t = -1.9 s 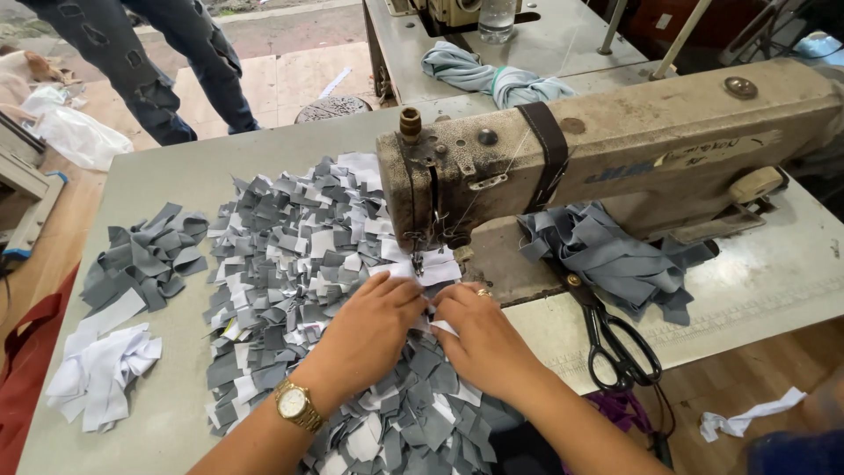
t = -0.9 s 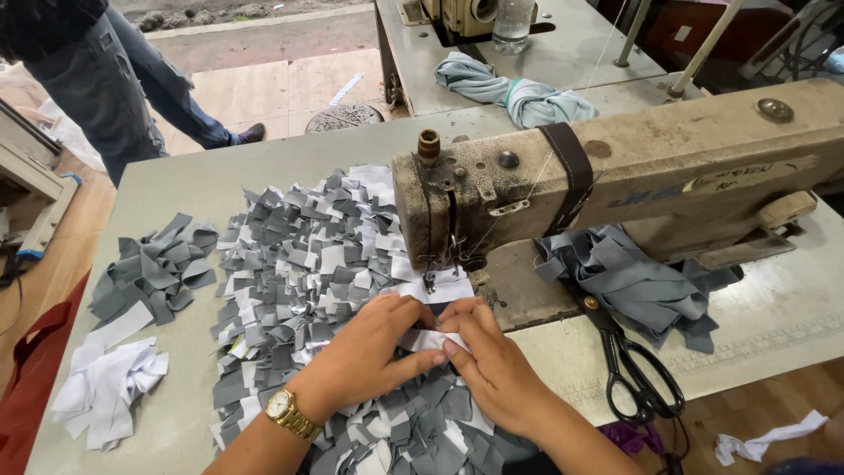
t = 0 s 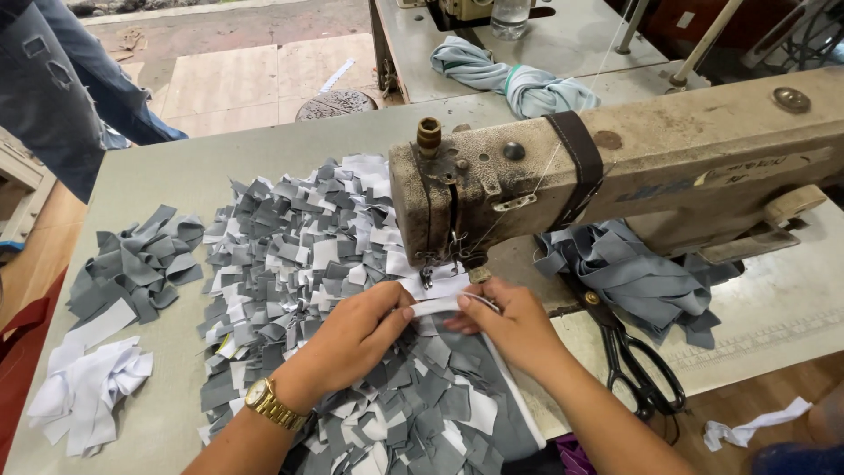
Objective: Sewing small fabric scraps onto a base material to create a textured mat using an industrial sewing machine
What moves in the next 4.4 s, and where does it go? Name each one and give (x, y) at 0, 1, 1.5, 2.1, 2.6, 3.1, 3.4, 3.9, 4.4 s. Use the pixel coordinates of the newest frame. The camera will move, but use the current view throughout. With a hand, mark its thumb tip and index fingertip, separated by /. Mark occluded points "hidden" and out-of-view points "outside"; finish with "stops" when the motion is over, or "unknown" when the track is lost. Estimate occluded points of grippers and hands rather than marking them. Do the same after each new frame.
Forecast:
left hand: (408, 307)/(401, 324) (403, 313)/(392, 302) (398, 309)/(399, 298) (418, 342)/(426, 314) stops
right hand: (459, 304)/(455, 305) (453, 303)/(469, 303) (454, 304)/(470, 290) (447, 312)/(437, 306) (451, 310)/(441, 303) (456, 303)/(439, 302) (456, 299)/(446, 303) (460, 301)/(450, 300) (464, 303)/(448, 307)

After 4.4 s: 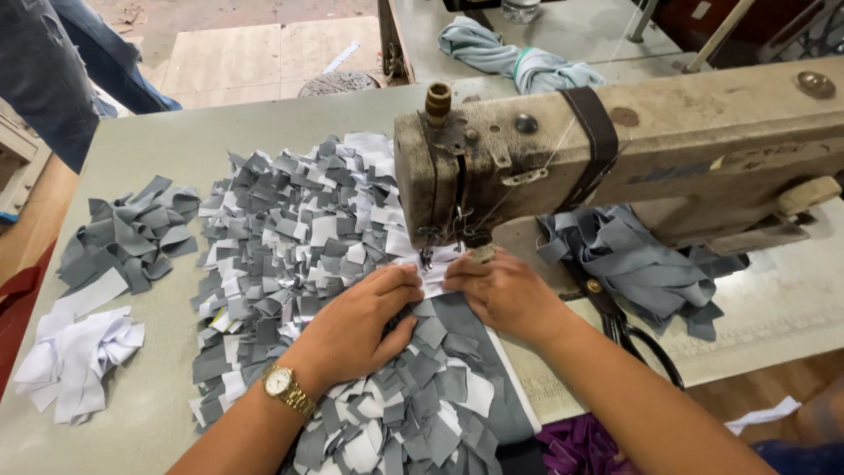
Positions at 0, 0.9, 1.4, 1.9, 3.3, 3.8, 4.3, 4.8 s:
white fabric strip: hidden hidden hidden hidden (56, 410) (15, 397) outside (493, 313)
left hand: (413, 318)/(420, 299) (407, 318)/(415, 299) (413, 321)/(409, 272) (389, 331)/(392, 264) (75, 413)/(61, 403) (24, 402)/outside outside (457, 322)/(456, 320)
right hand: (464, 287)/(448, 290) (469, 294)/(449, 281) (454, 347)/(448, 326) (417, 406)/(417, 354) (444, 449)/(426, 413) (445, 450)/(425, 413) outside/(450, 408) (502, 324)/(502, 308)

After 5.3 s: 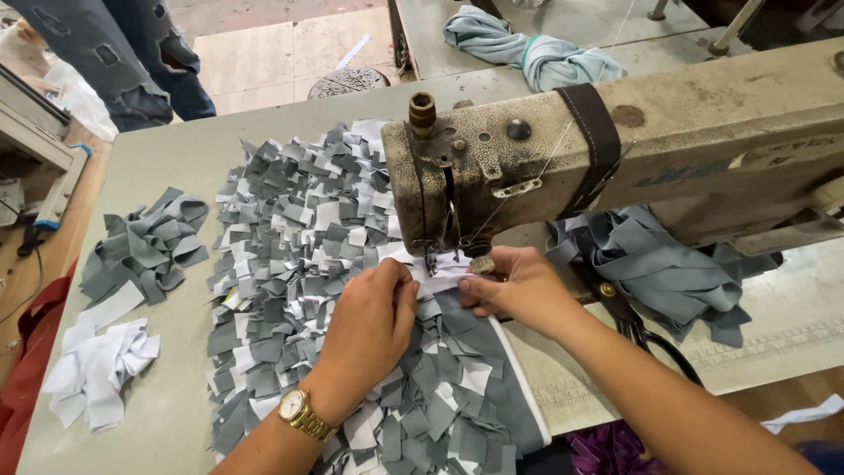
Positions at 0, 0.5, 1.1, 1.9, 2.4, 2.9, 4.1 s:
left hand: (414, 286)/(407, 293) (404, 294)/(401, 279) (436, 334)/(438, 298) (430, 330)/(432, 304) (430, 331)/(432, 305) (429, 331)/(430, 308) (430, 331)/(431, 296)
right hand: (465, 289)/(465, 276) (468, 288)/(474, 277) (455, 302)/(447, 289) (460, 302)/(453, 280) (460, 307)/(449, 285) (466, 304)/(453, 283) (464, 305)/(446, 271)

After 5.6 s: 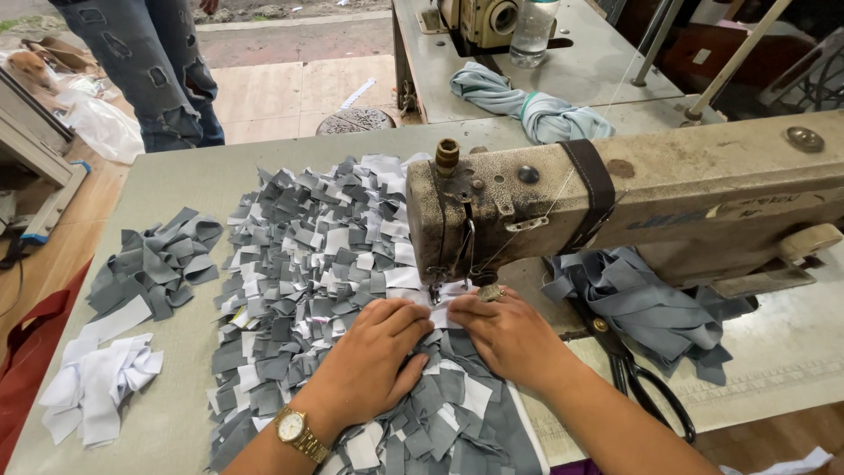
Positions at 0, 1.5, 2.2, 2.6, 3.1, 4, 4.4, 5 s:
white fabric strip: hidden hidden hidden hidden (104, 422) (301, 424) (486, 455) (456, 334)
left hand: (431, 357)/(434, 327) (412, 373)/(457, 333) (439, 397)/(436, 343) (413, 414)/(414, 357) (108, 442)/(78, 429) (282, 446)/(270, 445) (470, 439)/(477, 441) (427, 329)/(420, 335)
right hand: (471, 333)/(448, 318) (457, 379)/(439, 366) (469, 348)/(466, 338) (473, 345)/(469, 335) (434, 386)/(422, 355) (448, 423)/(430, 395) (497, 451)/(478, 439) (476, 325)/(481, 332)

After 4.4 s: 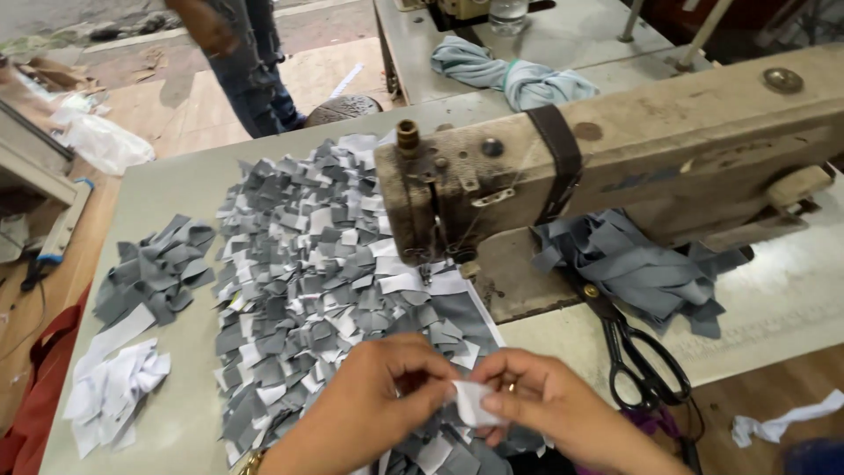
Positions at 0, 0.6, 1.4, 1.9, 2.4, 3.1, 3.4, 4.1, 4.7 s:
gray and white shaggy scrap mat: (348, 293) (348, 293) (348, 293) (352, 297) (350, 298) (352, 290) (349, 278) stops
white fabric strip: (475, 402) (445, 299) (438, 302) (432, 295) (435, 298) (434, 288) (429, 275) stops
left hand: (456, 389)/(464, 390) (416, 295)/(411, 302) (418, 318)/(430, 313) (429, 347)/(437, 314) (426, 344)/(435, 316) (421, 328)/(430, 305) (415, 312)/(425, 293) (396, 320)/(433, 290) (397, 318)/(429, 303)
right hand: (485, 399)/(469, 391) (466, 288)/(471, 295) (445, 299)/(472, 275) (460, 325)/(438, 305) (471, 332)/(441, 306) (471, 318)/(442, 293) (464, 312)/(439, 281) (486, 326)/(433, 316) (470, 304)/(451, 283)

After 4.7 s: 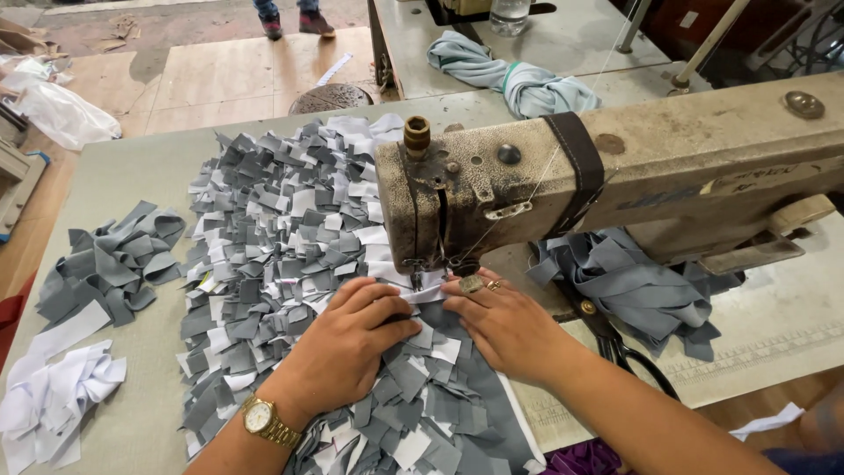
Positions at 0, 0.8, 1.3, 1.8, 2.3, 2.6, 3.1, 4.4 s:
gray and white shaggy scrap mat: (330, 288) (330, 287) (327, 288) (329, 289) (332, 293) (327, 289) (315, 295) (318, 304)
left hand: (385, 343)/(420, 327) (382, 343)/(417, 314) (384, 344)/(415, 314) (383, 344)/(413, 316) (385, 337)/(410, 308) (378, 336)/(392, 273) (402, 382)/(357, 314) (422, 399)/(415, 330)
right hand: (463, 326)/(443, 303) (476, 338)/(429, 304) (472, 333)/(441, 311) (467, 330)/(444, 311) (464, 323)/(444, 304) (473, 346)/(429, 311) (465, 381)/(408, 331) (430, 396)/(448, 332)

